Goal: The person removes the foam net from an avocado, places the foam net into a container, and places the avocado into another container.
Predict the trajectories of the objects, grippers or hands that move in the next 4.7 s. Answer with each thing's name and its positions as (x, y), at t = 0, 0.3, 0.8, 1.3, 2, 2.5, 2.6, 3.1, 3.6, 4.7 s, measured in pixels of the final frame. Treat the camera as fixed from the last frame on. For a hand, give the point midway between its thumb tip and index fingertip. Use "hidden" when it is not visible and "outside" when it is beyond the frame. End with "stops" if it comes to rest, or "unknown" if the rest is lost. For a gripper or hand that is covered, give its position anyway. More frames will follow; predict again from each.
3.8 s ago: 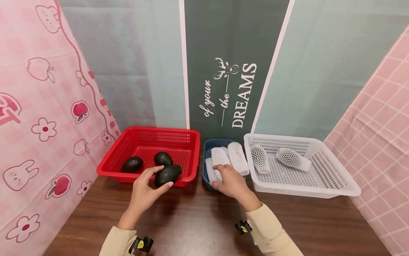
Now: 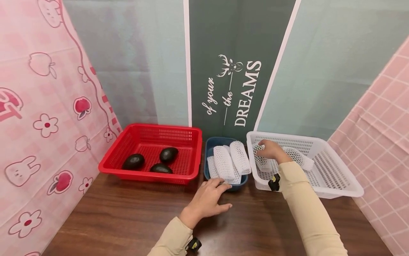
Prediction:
dark green avocado: (260, 154) (260, 154) (260, 154) (260, 154) (259, 151) (263, 145) (263, 145) (264, 145) (260, 154) (244, 176)
white foam net: (261, 156) (261, 156) (261, 156) (261, 156) (260, 154) (263, 147) (264, 147) (263, 146) (259, 154) (244, 176)
left hand: (235, 197) (237, 199) (240, 202) (243, 209) (241, 213) (240, 203) (239, 202) (230, 199) (223, 199) (210, 204)
right hand: (264, 149) (265, 149) (264, 143) (263, 148) (262, 150) (267, 143) (267, 143) (265, 143) (262, 152) (249, 177)

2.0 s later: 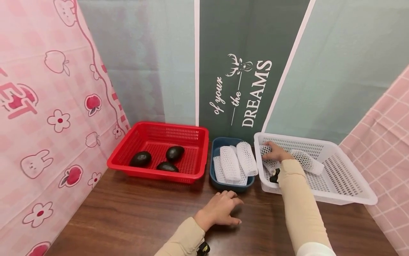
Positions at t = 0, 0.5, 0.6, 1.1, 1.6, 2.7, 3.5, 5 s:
dark green avocado: (267, 153) (271, 147) (272, 147) (273, 147) (268, 156) (252, 177) (235, 191) (219, 203)
white foam net: (268, 156) (272, 149) (272, 149) (272, 148) (268, 156) (252, 178) (234, 192) (218, 203)
left hand: (247, 215) (246, 205) (245, 204) (236, 200) (229, 200) (216, 205) (206, 204) (201, 205)
right hand: (270, 152) (275, 145) (275, 145) (274, 145) (270, 154) (256, 179) (242, 193) (225, 204)

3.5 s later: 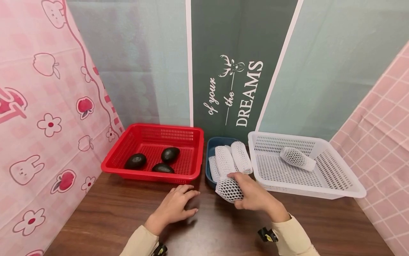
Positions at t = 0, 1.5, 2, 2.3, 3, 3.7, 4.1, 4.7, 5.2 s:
dark green avocado: (231, 190) (216, 202) (218, 202) (218, 203) (220, 203) (221, 203) (222, 203) (219, 202) (215, 201)
white foam net: (229, 190) (214, 202) (217, 202) (219, 203) (222, 203) (225, 203) stops
left hand: (202, 204) (197, 205) (199, 205) (202, 206) (208, 202) (216, 206) (218, 206) (215, 205) (212, 205)
right hand: (237, 191) (221, 203) (228, 203) (229, 205) (238, 207) (239, 207) (239, 206) (242, 208) (246, 206)

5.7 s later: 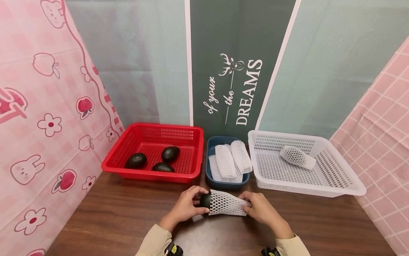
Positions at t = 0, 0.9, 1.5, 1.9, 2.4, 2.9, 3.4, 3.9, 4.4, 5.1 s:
dark green avocado: (214, 201) (214, 202) (211, 202) (204, 202) (201, 203) (193, 199) (185, 199) (180, 198) (175, 198) (176, 191)
white foam net: (228, 203) (224, 205) (227, 204) (233, 205) (235, 205) (237, 191) (237, 167) (235, 153) (232, 154) (231, 153)
left hand: (212, 205) (215, 205) (212, 205) (205, 205) (200, 205) (192, 203) (184, 202) (179, 201) (174, 201) (175, 195)
right hand: (246, 206) (234, 205) (238, 203) (245, 204) (248, 204) (251, 188) (251, 169) (248, 156) (245, 155) (243, 167)

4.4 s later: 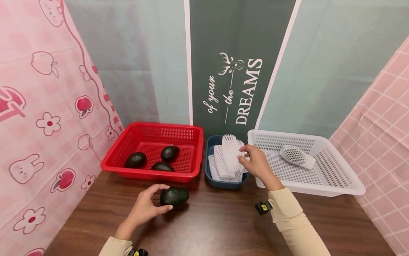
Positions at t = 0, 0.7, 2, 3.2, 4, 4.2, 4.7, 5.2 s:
dark green avocado: (174, 198) (176, 191) (176, 166) (187, 153) stops
left hand: (174, 201) (175, 194) (177, 167) (195, 175) (219, 182) (222, 182) (231, 184) (239, 186)
right hand: (244, 155) (243, 166) (225, 179) (236, 176) (270, 167) (272, 164) (279, 153) (285, 146)

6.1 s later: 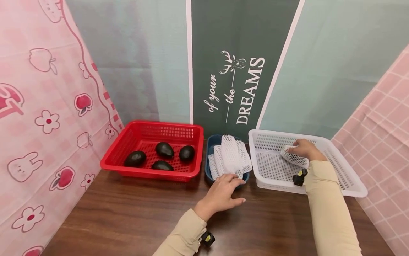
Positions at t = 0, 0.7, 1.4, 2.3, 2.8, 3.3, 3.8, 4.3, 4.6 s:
left hand: (250, 193) (255, 202) (258, 215) (254, 217) (257, 204) (254, 203) (241, 197) (229, 195) (222, 197)
right hand: (298, 148) (303, 148) (301, 156) (297, 159) (302, 148) (303, 149) (308, 151) (303, 156) (302, 158)

